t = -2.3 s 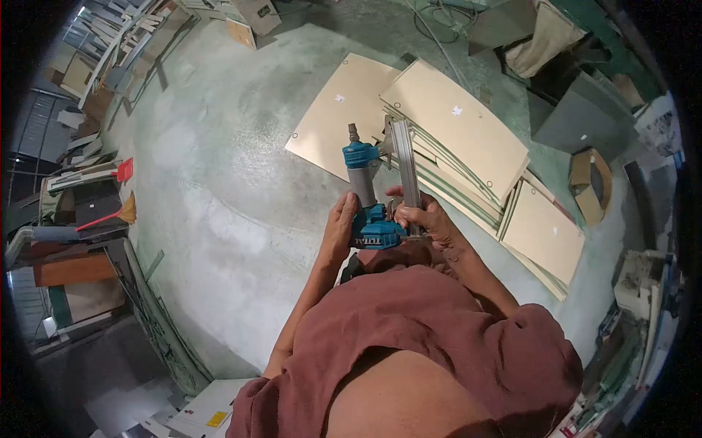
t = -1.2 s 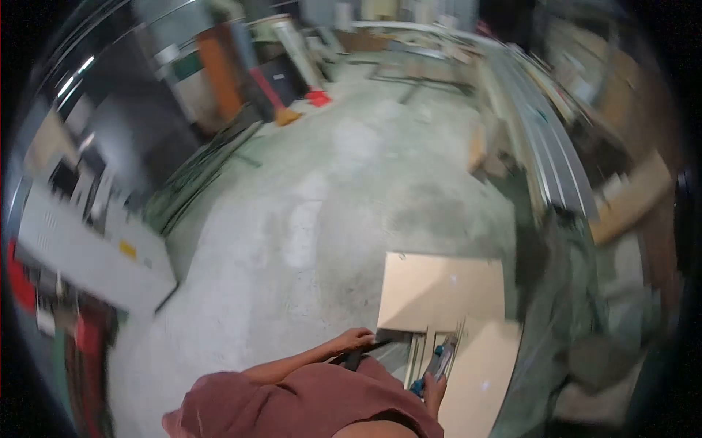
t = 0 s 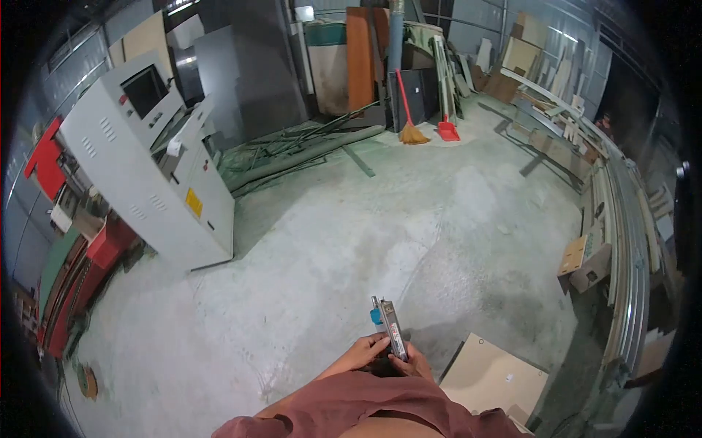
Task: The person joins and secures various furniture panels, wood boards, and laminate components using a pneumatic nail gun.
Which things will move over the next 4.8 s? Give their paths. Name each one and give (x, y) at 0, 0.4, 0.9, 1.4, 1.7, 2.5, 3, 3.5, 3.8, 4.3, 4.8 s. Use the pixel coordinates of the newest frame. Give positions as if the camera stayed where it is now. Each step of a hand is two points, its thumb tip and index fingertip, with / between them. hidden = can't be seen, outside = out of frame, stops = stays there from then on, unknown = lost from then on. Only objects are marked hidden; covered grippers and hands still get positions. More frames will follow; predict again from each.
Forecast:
blue and silver pneumatic nail gun: (388, 325) (420, 229) (436, 156) (424, 110) (425, 102) (457, 102) (456, 106) (443, 156) (447, 205) (493, 272) (501, 309)
left hand: (388, 340)/(392, 339) (421, 233)/(421, 248) (438, 155)/(438, 168) (423, 113)/(424, 120) (426, 102)/(425, 108) (452, 99)/(450, 103) (453, 100)/(450, 103) (441, 142)/(438, 148) (448, 190)/(445, 195) (496, 254)/(486, 258) (503, 291)/(488, 295)
right hand: (391, 357)/(399, 347) (424, 252)/(426, 247) (441, 167)/(441, 169) (423, 110)/(424, 113) (426, 103)/(427, 107) (447, 98)/(451, 104) (446, 99)/(445, 105) (431, 147)/(431, 154) (437, 191)/(434, 199) (480, 252)/(474, 267) (485, 289)/(477, 301)

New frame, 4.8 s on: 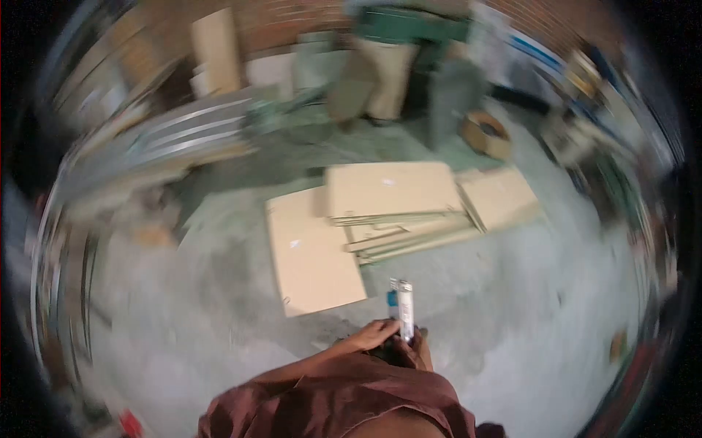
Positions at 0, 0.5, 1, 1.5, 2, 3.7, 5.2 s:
blue and silver pneumatic nail gun: (401, 309) (530, 294) (563, 231) (562, 199) (558, 172) (531, 206) (553, 193)
left hand: (401, 324)/(400, 332) (528, 300)/(521, 309) (572, 230)/(565, 237) (565, 207)/(561, 213) (557, 177)/(551, 182) (563, 195)/(555, 198) (564, 194)/(558, 199)
right hand: (397, 340)/(403, 334) (526, 313)/(522, 312) (559, 246)/(555, 252) (568, 202)/(565, 206) (565, 165)/(560, 166) (523, 222)/(517, 222) (558, 202)/(551, 202)

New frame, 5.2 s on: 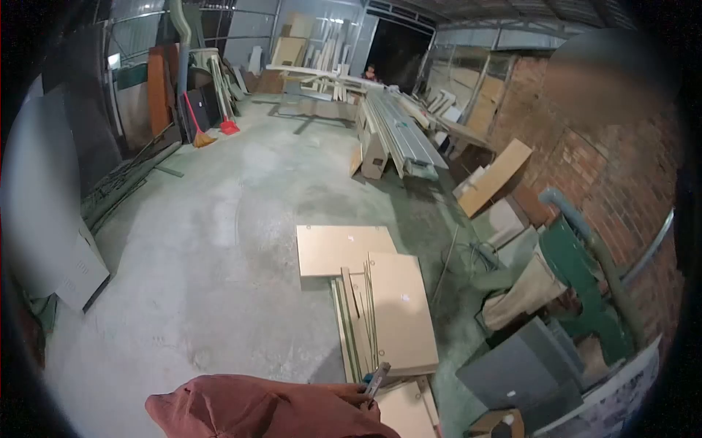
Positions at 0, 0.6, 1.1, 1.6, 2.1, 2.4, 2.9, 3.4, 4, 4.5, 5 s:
blue and silver pneumatic nail gun: (375, 383) (373, 380) (398, 401) outside outside (408, 429) (374, 416) (389, 413) (417, 404) (433, 432) outside
left hand: (369, 397)/(365, 398) (371, 396)/(369, 398) (399, 414)/(393, 416) outside outside (412, 432)/(402, 435) (381, 419)/(370, 419) (395, 417)/(384, 417) (421, 410)/(410, 405) (435, 437)/(431, 433) outside
right hand: (360, 399)/(362, 396) (362, 399)/(364, 397) (384, 421)/(385, 418) outside outside (407, 436)/(400, 436) (376, 419)/(368, 421) (391, 416)/(381, 418) (417, 408)/(411, 405) (432, 437)/(430, 434) outside

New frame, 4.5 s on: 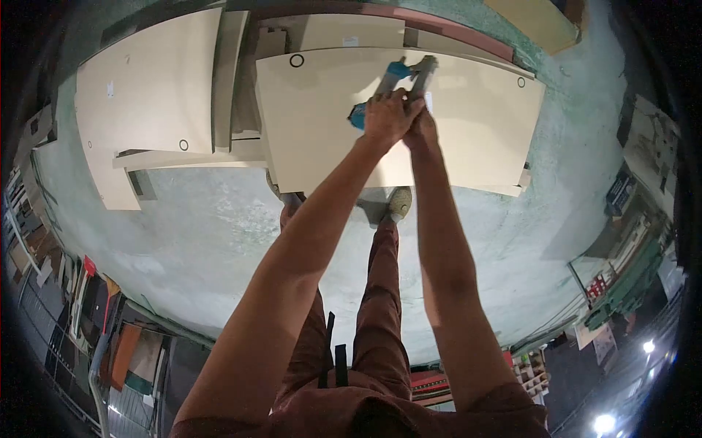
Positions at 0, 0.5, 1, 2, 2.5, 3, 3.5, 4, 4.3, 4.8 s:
blue and silver pneumatic nail gun: (401, 85) (448, 97) (440, 204) (513, 253) (533, 216) (536, 207) (565, 130) (563, 120) (555, 135) (455, 209)
left hand: (418, 103)/(400, 94) (460, 123)/(447, 116) (441, 231)/(434, 214) (511, 280)/(507, 268) (532, 240)/(529, 229) (548, 226)/(538, 220) (583, 161)/(569, 153) (589, 146)/(570, 139) (583, 169)/(561, 157) (492, 237)/(471, 226)
right hand: (420, 93)/(403, 90) (464, 103)/(450, 102) (449, 214)/(435, 215) (506, 252)/(497, 255) (536, 221)/(525, 225) (535, 205)/(527, 209) (563, 126)/(554, 131) (560, 115)/(553, 117) (553, 133)/(546, 133) (459, 203)/(462, 193)

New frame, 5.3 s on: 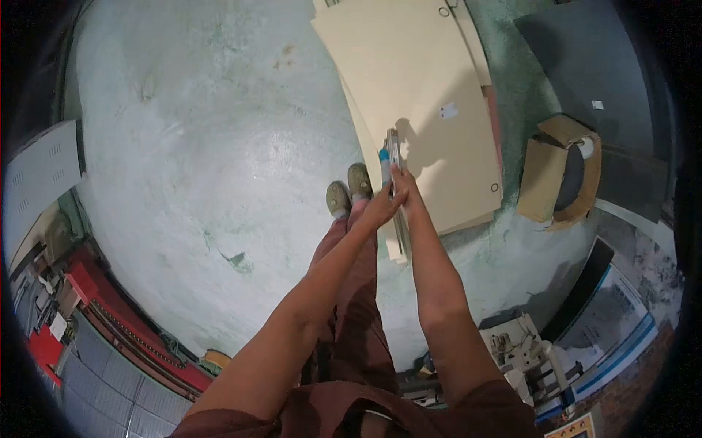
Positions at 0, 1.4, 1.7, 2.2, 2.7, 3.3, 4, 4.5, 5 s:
blue and silver pneumatic nail gun: (391, 159) (451, 37) (428, 5) (402, 5) (326, 23) (336, 49) (325, 120) outside hidden
left hand: (409, 192)/(389, 180) (479, 65)/(463, 58) (446, 9)/(434, 12) (418, 8)/(406, 10) (338, 15)/(331, 28) (326, 43)/(333, 69) (218, 60)/(255, 71) unknown
right hand: (394, 164)/(394, 171) (453, 30)/(450, 41) outside/(429, 6) (400, 0)/(401, 11) (321, 24)/(325, 32) (323, 67)/(343, 70) (297, 125)/(308, 133) outside unknown

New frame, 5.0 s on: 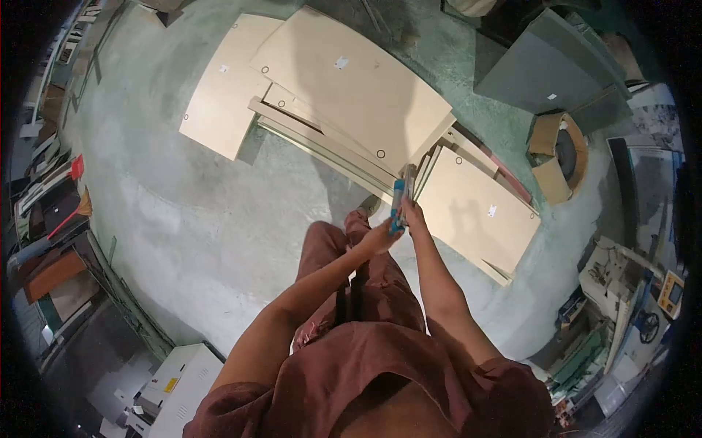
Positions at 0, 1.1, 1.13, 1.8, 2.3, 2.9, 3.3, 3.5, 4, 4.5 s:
blue and silver pneumatic nail gun: (403, 197) (393, 162) (395, 160) (431, 113) (395, 77) (361, 66) (326, 85) (311, 97) (313, 100) (288, 82)
left hand: (402, 233)/(394, 218) (405, 175)/(401, 167) (408, 170)/(404, 162) (441, 110)/(438, 110) (403, 69)/(402, 74) (355, 51)/(357, 60) (333, 80)/(331, 91) (322, 96)/(321, 107) (306, 81)/(306, 90) (282, 71)/(287, 84)
right hand: (401, 197)/(400, 206) (404, 159)/(396, 168) (406, 155)/(398, 164) (441, 103)/(434, 111) (399, 67)/(397, 77) (364, 54)/(363, 66) (328, 79)/(329, 90) (315, 91)/(316, 102) (314, 90)/(314, 102) (285, 79)/(289, 87)

